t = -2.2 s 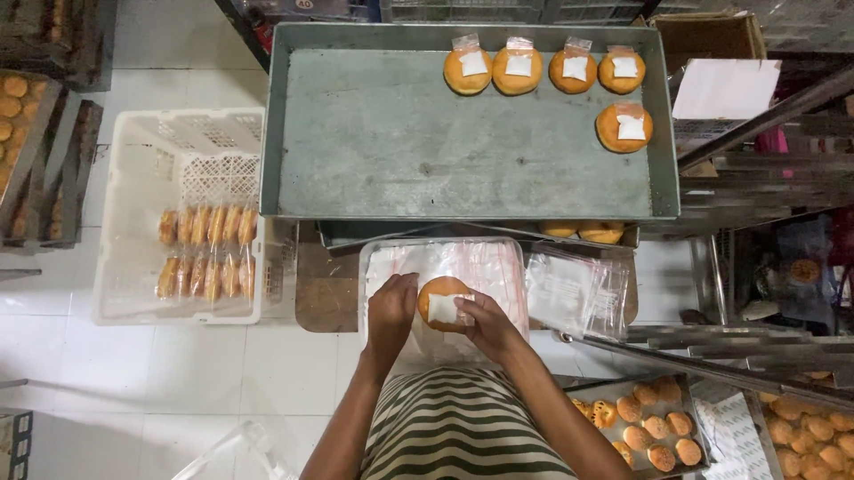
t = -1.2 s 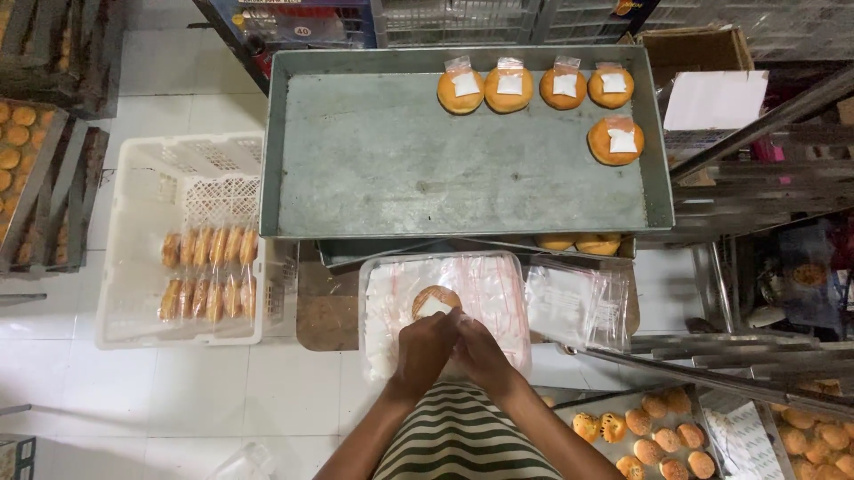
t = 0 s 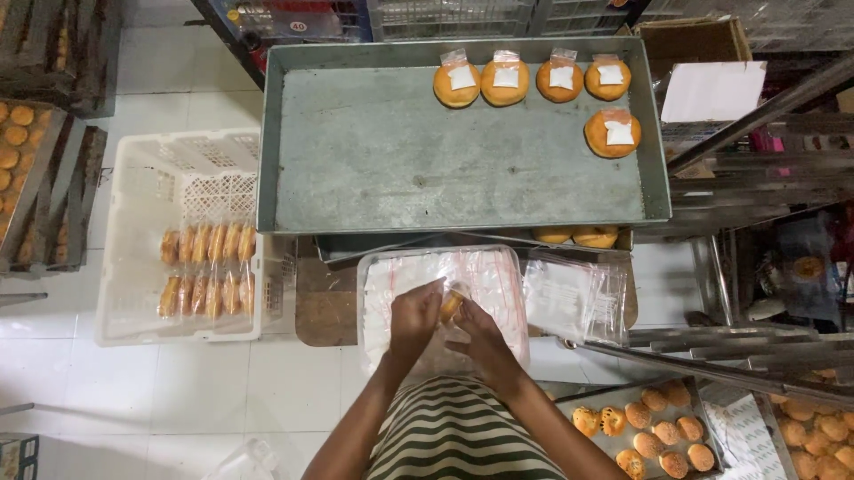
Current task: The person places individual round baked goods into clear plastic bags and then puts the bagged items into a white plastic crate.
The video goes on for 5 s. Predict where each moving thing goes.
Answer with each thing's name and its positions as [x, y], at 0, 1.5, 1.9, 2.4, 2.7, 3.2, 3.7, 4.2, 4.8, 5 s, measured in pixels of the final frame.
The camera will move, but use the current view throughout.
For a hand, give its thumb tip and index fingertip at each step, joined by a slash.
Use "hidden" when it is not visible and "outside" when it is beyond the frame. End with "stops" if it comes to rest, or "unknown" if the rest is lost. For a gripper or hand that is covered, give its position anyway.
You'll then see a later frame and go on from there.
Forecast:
golden donut with sugar sachet: [451, 305] [443, 301] [446, 303] [446, 309] [447, 317] [450, 325] [438, 317] [438, 306] [444, 319] [442, 324]
clear plastic bag: [450, 300] [443, 290] [446, 293] [444, 295] [444, 306] [448, 313] [437, 306] [437, 299] [443, 314] [440, 320]
left hand: [440, 290]/[445, 282] [422, 280]/[435, 260] [399, 272]/[426, 257] [397, 273]/[425, 249] [414, 282]/[437, 260] [412, 286]/[445, 270] [385, 275]/[416, 254] [381, 279]/[407, 251] [380, 325]/[397, 322] [373, 329]/[381, 337]
right hand: [458, 314]/[451, 298] [452, 291]/[443, 273] [483, 269]/[455, 266] [492, 260]/[494, 249] [446, 272]/[440, 253] [487, 220]/[483, 229] [488, 255]/[469, 234] [470, 279]/[450, 268] [491, 284]/[474, 278] [486, 284]/[489, 295]

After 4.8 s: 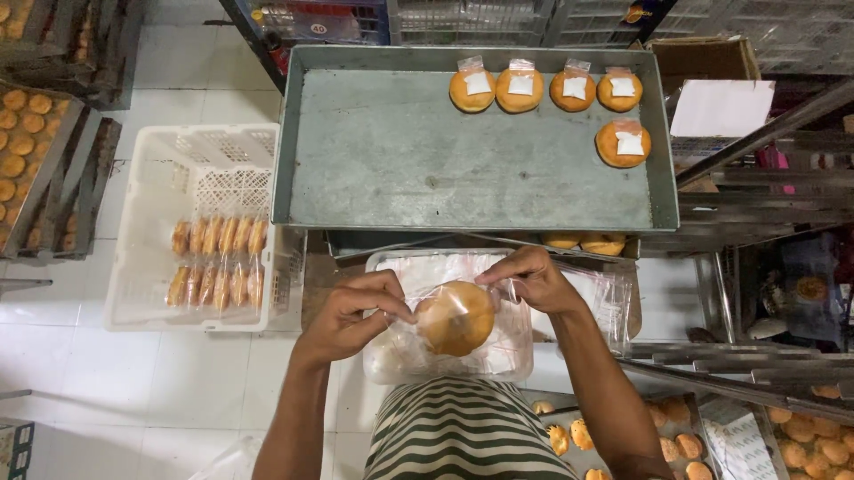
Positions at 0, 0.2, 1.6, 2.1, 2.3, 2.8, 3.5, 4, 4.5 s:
golden donut with sugar sachet: [455, 317] [452, 322] [430, 341] [276, 271] [216, 220] [258, 179] [261, 189] [264, 196] [264, 196]
clear plastic bag: [454, 312] [451, 318] [431, 335] [274, 271] [216, 220] [257, 176] [261, 187] [264, 196] [264, 196]
left hand: [393, 319]/[410, 317] [385, 323]/[393, 331] [415, 357]/[432, 314] [261, 286]/[236, 238] [211, 235]/[214, 224] [264, 200]/[268, 178] [282, 209]/[290, 198] [254, 229]/[268, 244] [411, 290]/[391, 261]
right hand: [500, 286]/[485, 279] [497, 286]/[498, 296] [456, 311]/[468, 316] [464, 292]/[468, 309] [470, 302]/[469, 317] [490, 320]/[483, 338] [485, 327]/[476, 342] [492, 309]/[481, 327] [527, 311]/[516, 307]

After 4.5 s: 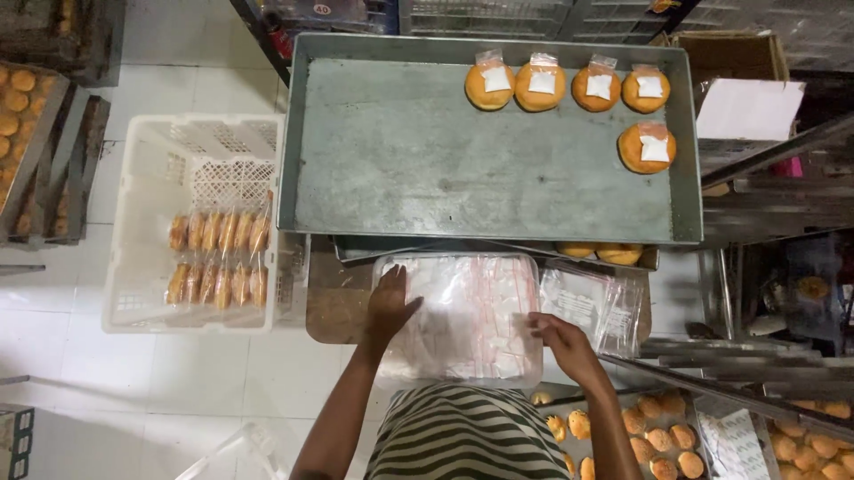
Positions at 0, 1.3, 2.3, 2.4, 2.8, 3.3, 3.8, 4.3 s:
golden donut with sugar sachet: [647, 148] [647, 148] [647, 148] [647, 148] [634, 145] [633, 152] [613, 167] [621, 176]
clear plastic bag: hidden [459, 312] [452, 333] [452, 333] [443, 341] [440, 340] [440, 337] [438, 331]
left hand: [422, 298]/[401, 268] [438, 283]/[454, 275] [471, 313]/[454, 318] [473, 316]/[455, 318] [461, 316]/[444, 324] [459, 317]/[442, 326] [460, 317]/[444, 325] [455, 316]/[446, 318]
right hand: [543, 324]/[530, 317] [497, 308]/[488, 312] [614, 232]/[615, 212] [660, 195]/[659, 183] [640, 122]/[651, 110] [632, 138]/[638, 133] [617, 153]/[633, 144] [629, 166]/[627, 166]

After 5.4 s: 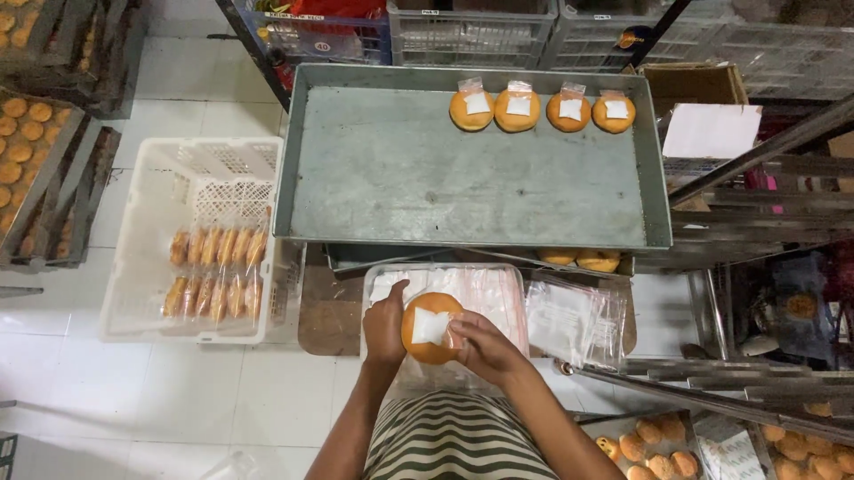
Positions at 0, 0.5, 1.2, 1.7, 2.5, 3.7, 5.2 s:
golden donut with sugar sachet: [434, 328] [448, 323] [448, 322] [445, 308] [444, 310] [454, 354] [455, 303]
clear plastic bag: [403, 333] [418, 333] [432, 333] [443, 317] [443, 313] [453, 356] [455, 291]
left hand: [410, 310]/[404, 282] [418, 302]/[422, 290] [444, 321]/[446, 309] [459, 331]/[464, 315] [464, 338]/[468, 332] [454, 314]/[467, 319] [419, 282]/[432, 267]
right hand: [455, 322]/[445, 316] [466, 319]/[452, 312] [462, 321]/[450, 316] [464, 323]/[449, 318] [464, 323]/[454, 324] [469, 377]/[454, 324] [489, 275]/[477, 250]

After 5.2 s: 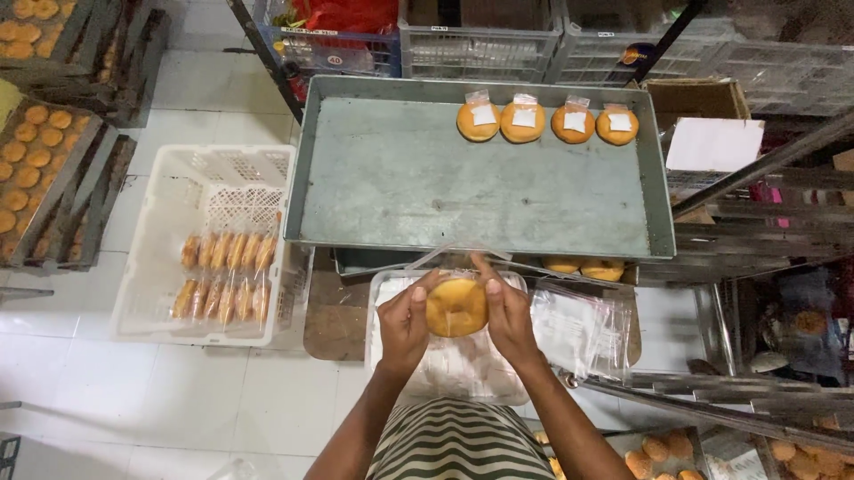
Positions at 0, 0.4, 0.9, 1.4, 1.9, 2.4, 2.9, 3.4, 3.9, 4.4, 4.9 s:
golden donut with sugar sachet: [456, 307] [456, 308] [463, 312] [467, 325] [472, 337] [457, 333] [452, 322] [449, 314] [458, 326] [458, 328] [451, 330]
clear plastic bag: [456, 296] [456, 298] [462, 298] [466, 314] [470, 322] [456, 319] [452, 311] [449, 305] [457, 320] [456, 323] [451, 323]
left hand: [421, 287]/[434, 272] [406, 287]/[426, 263] [405, 279]/[437, 257] [434, 290]/[457, 268] [445, 305]/[472, 287] [404, 292]/[434, 270] [390, 279]/[422, 256] [381, 276]/[414, 254] [397, 317]/[418, 287] [383, 331]/[392, 332] [436, 341]/[432, 283]
right hand: [490, 281]/[478, 256] [501, 290]/[475, 276] [508, 272]/[479, 270] [469, 282]/[470, 264] [486, 271]/[487, 266] [582, 233]/[569, 236] [484, 288]/[466, 273] [483, 290]/[468, 277] [502, 292]/[489, 277] [509, 292]/[516, 304] [484, 314]/[498, 325]

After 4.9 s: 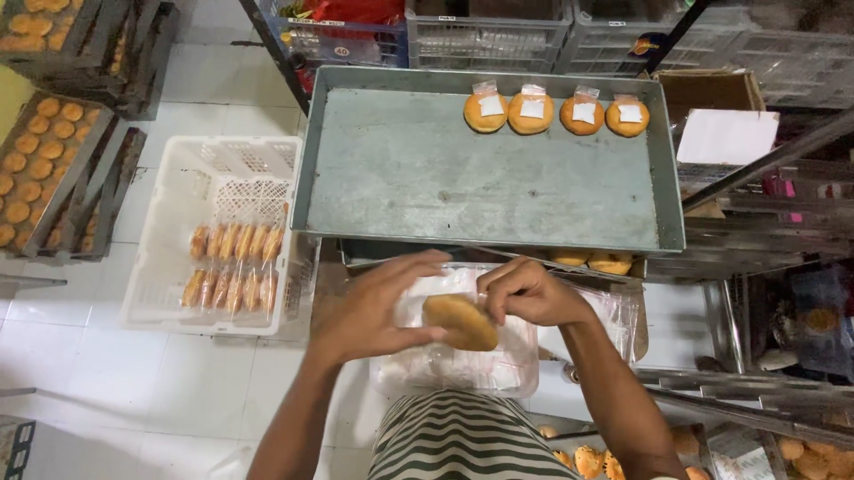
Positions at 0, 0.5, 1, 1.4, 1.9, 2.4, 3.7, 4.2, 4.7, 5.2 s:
golden donut with sugar sachet: [459, 323] [437, 333] [407, 335] [264, 256] [250, 190] [278, 185] stops
clear plastic bag: [459, 316] [441, 326] [410, 332] [265, 256] [248, 188] [279, 183] stops
clear plastic bag: hidden hidden hidden hidden hidden hidden hidden hidden [427, 325] [442, 311]
left hand: [443, 334]/[441, 276] [439, 344]/[445, 320] [397, 355]/[415, 298] [258, 264]/[247, 226] [257, 200]/[260, 194] [290, 221]/[285, 180] [380, 288]/[383, 275] [418, 314]/[415, 298] [423, 304]/[424, 301] [436, 283]/[440, 281]
right hand: [492, 308]/[506, 319] [477, 280]/[468, 276] [466, 290]/[466, 297] [484, 307]/[471, 306] [485, 321]/[471, 318] [489, 339]/[475, 335] [499, 335]/[490, 349] [546, 346]/[535, 343] [572, 374]/[589, 365] [513, 310]/[515, 310]

